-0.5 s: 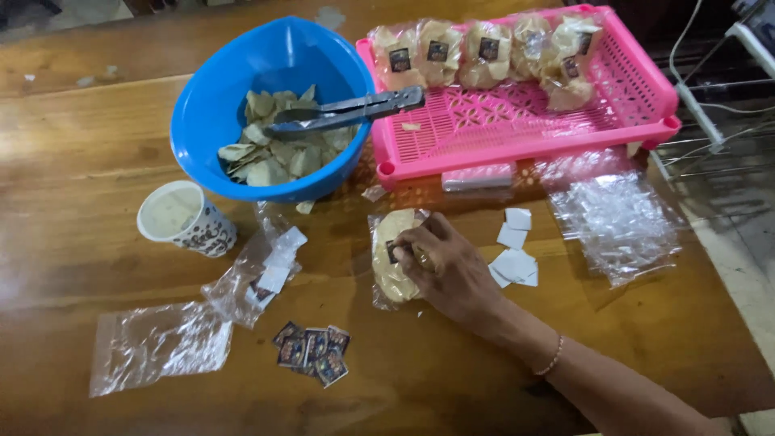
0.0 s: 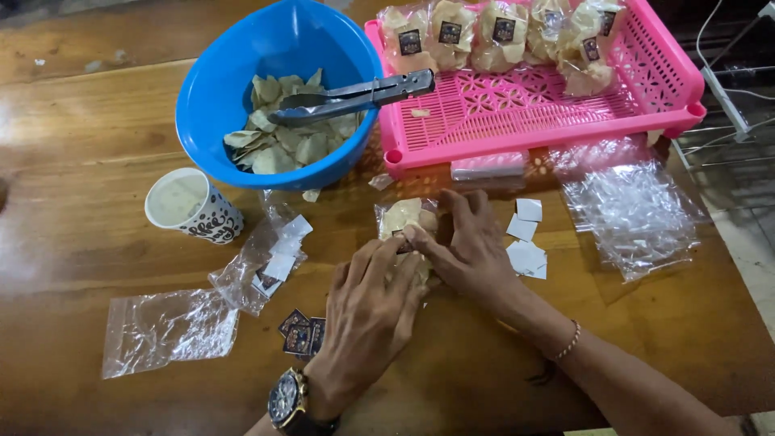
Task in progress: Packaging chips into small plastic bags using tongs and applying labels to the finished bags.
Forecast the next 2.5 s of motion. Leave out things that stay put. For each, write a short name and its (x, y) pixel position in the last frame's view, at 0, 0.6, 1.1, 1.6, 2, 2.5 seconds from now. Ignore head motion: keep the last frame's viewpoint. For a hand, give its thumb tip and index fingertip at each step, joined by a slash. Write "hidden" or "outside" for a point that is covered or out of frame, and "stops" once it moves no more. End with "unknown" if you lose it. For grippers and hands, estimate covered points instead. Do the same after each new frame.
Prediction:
clear bag of chips with a dark label: (406, 242) (406, 246) (402, 250) (575, 58) (531, 57) (538, 52)
left hand: (416, 287)/(417, 251) (395, 298)/(406, 271) (403, 298)/(409, 284) (420, 304)/(416, 295) (416, 300)/(416, 302) (428, 313)/(422, 307)
right hand: (414, 232)/(433, 199) (402, 252)/(428, 235) (396, 264)/(385, 249) (576, 71)/(561, 89) (531, 58)/(549, 72) (539, 57)/(579, 44)

